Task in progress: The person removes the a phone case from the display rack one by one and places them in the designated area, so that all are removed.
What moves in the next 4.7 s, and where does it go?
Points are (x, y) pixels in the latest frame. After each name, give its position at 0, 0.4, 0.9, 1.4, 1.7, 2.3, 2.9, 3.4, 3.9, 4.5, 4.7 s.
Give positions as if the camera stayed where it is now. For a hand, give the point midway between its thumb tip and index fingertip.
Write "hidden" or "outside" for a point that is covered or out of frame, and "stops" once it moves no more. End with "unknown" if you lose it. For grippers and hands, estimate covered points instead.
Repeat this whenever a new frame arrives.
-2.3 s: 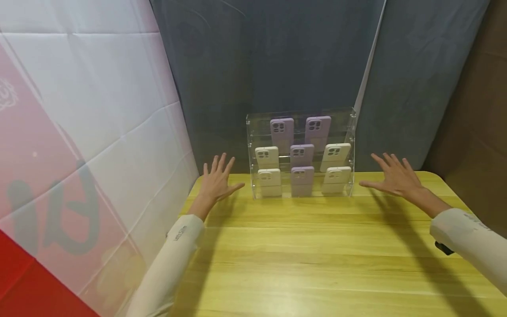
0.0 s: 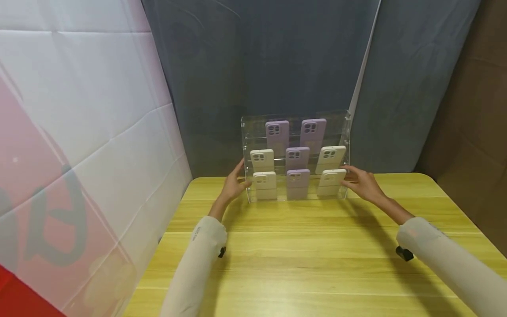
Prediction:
cream phone case: (331, 182) (331, 182) (332, 178) (333, 169) (328, 170) (310, 188) (285, 206) (269, 213) (259, 219) (242, 224) (239, 225)
right hand: (329, 175) (330, 174) (332, 169) (334, 159) (330, 158) (308, 169) (283, 185) (266, 193) (256, 199) (241, 204) (237, 206)

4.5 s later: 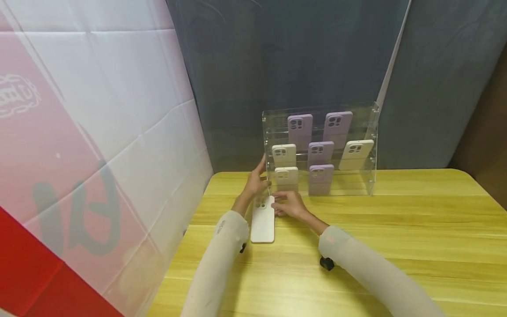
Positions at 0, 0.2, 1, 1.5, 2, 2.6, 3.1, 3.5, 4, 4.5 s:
right hand: (261, 199) (258, 201) (254, 206) (259, 205) (277, 203) (302, 197) (323, 189) (328, 180) (321, 172) (317, 171)

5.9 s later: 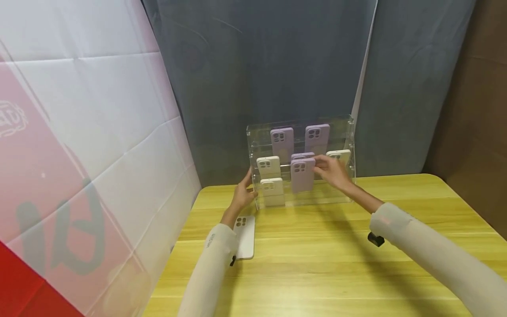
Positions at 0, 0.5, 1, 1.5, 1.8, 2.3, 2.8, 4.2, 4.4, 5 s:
purple phone case: (303, 175) (300, 176) (294, 188) (285, 205) (280, 212) (276, 216) (271, 222) (266, 234) stops
right hand: (301, 164) (298, 161) (291, 172) (281, 187) (277, 192) (272, 195) (269, 202) (262, 215) (263, 216) (267, 213)

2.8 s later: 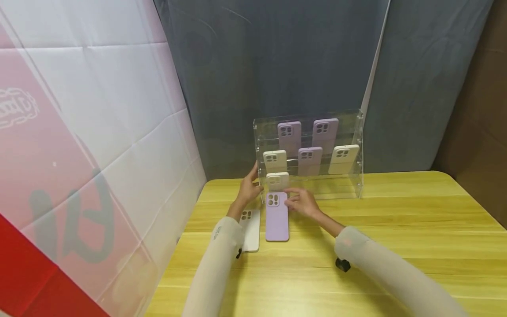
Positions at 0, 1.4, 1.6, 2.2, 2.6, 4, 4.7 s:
purple phone case: (276, 217) (271, 228) stops
right hand: (274, 197) (267, 209) (268, 210) (273, 207) (279, 196) (277, 178) (276, 176)

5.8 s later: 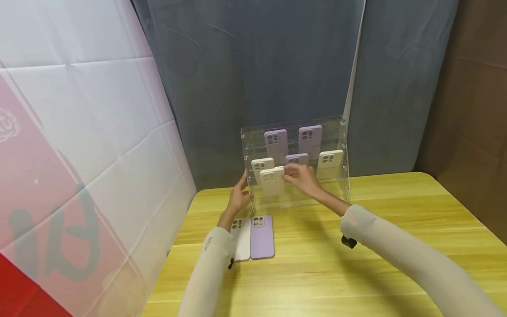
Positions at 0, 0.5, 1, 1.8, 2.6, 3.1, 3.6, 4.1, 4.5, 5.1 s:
cream phone case: (273, 181) (276, 187) (278, 194) (281, 211) (282, 218) (285, 227) (285, 231) stops
right hand: (271, 173) (274, 173) (276, 179) (277, 192) (279, 197) (280, 206) (280, 212) (281, 215) (282, 213) (290, 205)

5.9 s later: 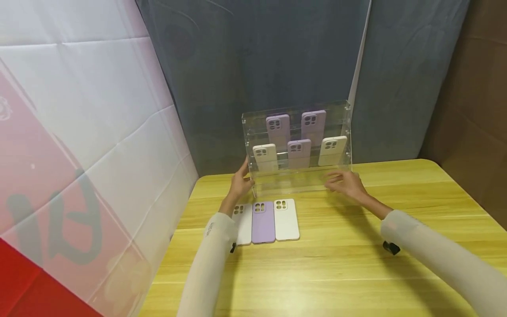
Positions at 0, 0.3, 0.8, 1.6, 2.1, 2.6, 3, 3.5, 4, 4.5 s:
right hand: (315, 180) (322, 173) (332, 163) (335, 147) (333, 142) (332, 142) (330, 140) stops

